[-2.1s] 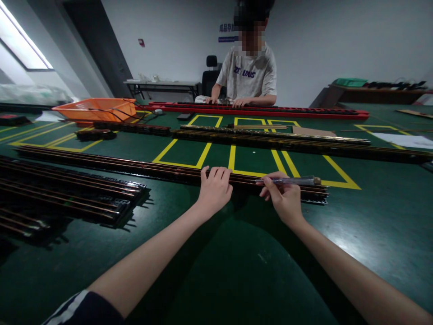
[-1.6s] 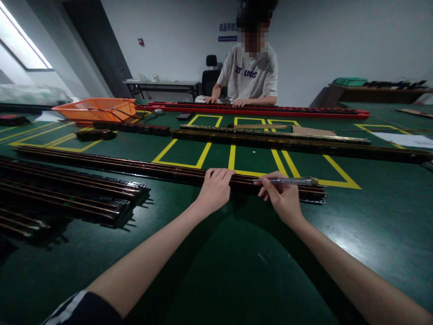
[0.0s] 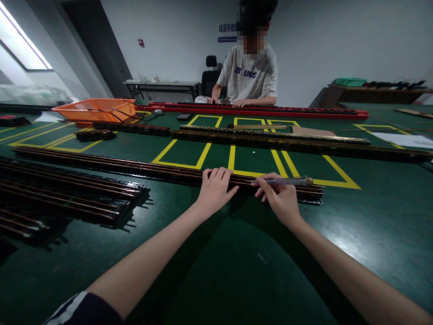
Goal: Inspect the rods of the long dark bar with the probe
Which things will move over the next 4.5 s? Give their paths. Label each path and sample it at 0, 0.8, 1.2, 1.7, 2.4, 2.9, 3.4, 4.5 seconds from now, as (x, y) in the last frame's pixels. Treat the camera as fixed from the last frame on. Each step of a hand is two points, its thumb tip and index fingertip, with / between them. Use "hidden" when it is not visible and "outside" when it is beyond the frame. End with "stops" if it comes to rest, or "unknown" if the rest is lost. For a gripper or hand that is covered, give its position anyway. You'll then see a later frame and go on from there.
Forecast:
long dark bar with copper rods: (169, 172) (167, 173) (165, 172) (161, 171) (160, 171) (159, 171) (156, 170) (154, 170)
clear-handled probe: (282, 182) (289, 181) (286, 182) (291, 179) (289, 180) (287, 181) (283, 182) (289, 180)
left hand: (237, 185)/(232, 173) (235, 183)/(231, 174) (232, 183)/(232, 174) (228, 181)/(233, 174) (229, 182)/(234, 174) (234, 185)/(233, 175) (237, 185)/(229, 174) (238, 185)/(230, 174)
right hand: (258, 180)/(256, 184) (264, 178)/(262, 183) (261, 179)/(260, 184) (266, 176)/(264, 183) (263, 178)/(261, 183) (261, 178)/(259, 182) (258, 179)/(257, 183) (264, 177)/(263, 183)

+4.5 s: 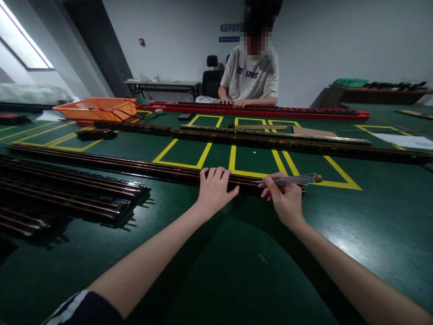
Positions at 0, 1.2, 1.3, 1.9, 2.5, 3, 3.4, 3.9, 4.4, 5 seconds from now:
long dark bar with copper rods: (155, 170) (151, 169) (151, 169) (150, 168) (149, 169) (148, 169) (147, 169) (145, 168) stops
left hand: (238, 185)/(231, 174) (230, 182)/(230, 174) (230, 182)/(230, 174) (234, 184)/(231, 174) (238, 185)/(229, 173) (236, 183)/(229, 173) (235, 183)/(229, 173) (235, 183)/(230, 174) (230, 181)/(230, 172) (229, 181)/(230, 173)

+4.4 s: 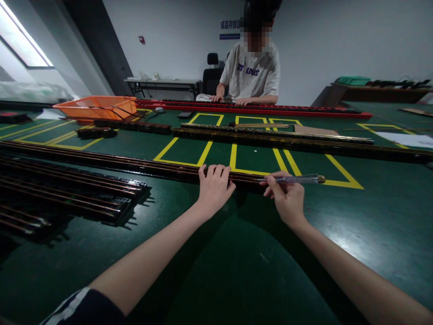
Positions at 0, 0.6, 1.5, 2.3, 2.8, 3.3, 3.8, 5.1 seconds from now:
long dark bar with copper rods: (144, 167) (142, 166) (140, 166) (138, 166) (137, 166) (134, 165) stops
clear-handled probe: (293, 180) (293, 180) (297, 180) (291, 180) (288, 181) (294, 180) (297, 180) (305, 177)
right hand: (267, 177)/(265, 182) (267, 176)/(265, 181) (270, 175)/(269, 182) (265, 177)/(263, 181) (262, 178)/(262, 182) (268, 177)/(266, 182) (270, 177)/(268, 182) (280, 173)/(277, 179)

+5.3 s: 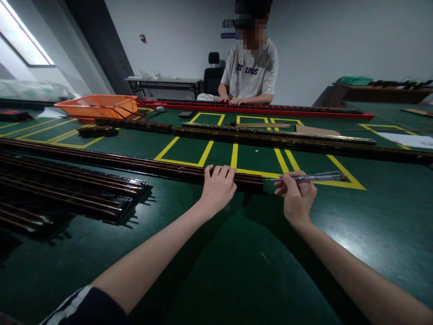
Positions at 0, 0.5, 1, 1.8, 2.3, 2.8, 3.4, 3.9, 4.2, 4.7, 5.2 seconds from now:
long dark bar with copper rods: (133, 164) (133, 164) (131, 163) (124, 162) (129, 163) (137, 163) (158, 166) (167, 168) (168, 168) (197, 172) (202, 173)
clear-handled probe: (311, 178) (309, 178) (295, 187) (246, 187) (259, 186) (253, 183) (260, 179) (258, 181) (255, 181) (262, 181) (255, 180)
left hand: (233, 179)/(236, 172) (233, 180)/(233, 171) (234, 182)/(233, 172) (230, 180)/(235, 171) (228, 178)/(227, 168) (228, 179)/(228, 169) (231, 181)/(231, 167) stops
right hand: (284, 174)/(281, 179) (282, 175)/(279, 180) (276, 175)/(275, 173) (243, 183)/(240, 181) (258, 185)/(253, 179) (247, 182)/(249, 180) (264, 182)/(259, 175) (251, 183)/(254, 179) (247, 180)/(252, 177) (260, 185)/(256, 176) (254, 183)/(250, 177)

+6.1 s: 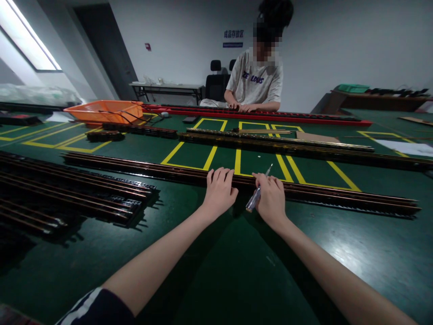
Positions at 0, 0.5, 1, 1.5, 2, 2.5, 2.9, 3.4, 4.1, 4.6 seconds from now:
long dark bar with copper rods: (235, 181) (249, 184) (251, 184) (256, 187) (256, 185) (259, 186) (260, 185) (265, 186) (266, 186) (270, 188)
clear-handled probe: (258, 190) (261, 191) (260, 189) (269, 188) (268, 190) (260, 188) stops
right hand: (260, 188)/(253, 185) (255, 190)/(255, 188) (253, 187)/(257, 188) (261, 188)/(265, 187) (259, 188)/(262, 186) (253, 186)/(258, 186) (257, 186)/(261, 183) (266, 188)/(261, 186) (258, 188)/(256, 185) (266, 190)/(260, 187)

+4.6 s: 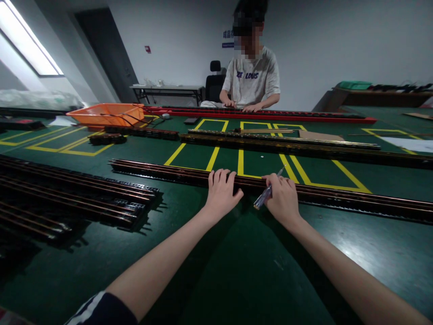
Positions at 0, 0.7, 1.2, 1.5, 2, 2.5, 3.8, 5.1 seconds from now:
long dark bar with copper rods: (275, 189) (275, 189) (279, 189) (280, 189) (282, 190) (285, 190) (291, 192) (297, 193)
right hand: (270, 191)/(265, 188) (260, 188)/(259, 186) (270, 189)/(266, 188) (262, 189)/(262, 186) (260, 188)/(261, 186) (270, 191)/(265, 189) (261, 190)/(261, 186) (264, 190)/(262, 187)

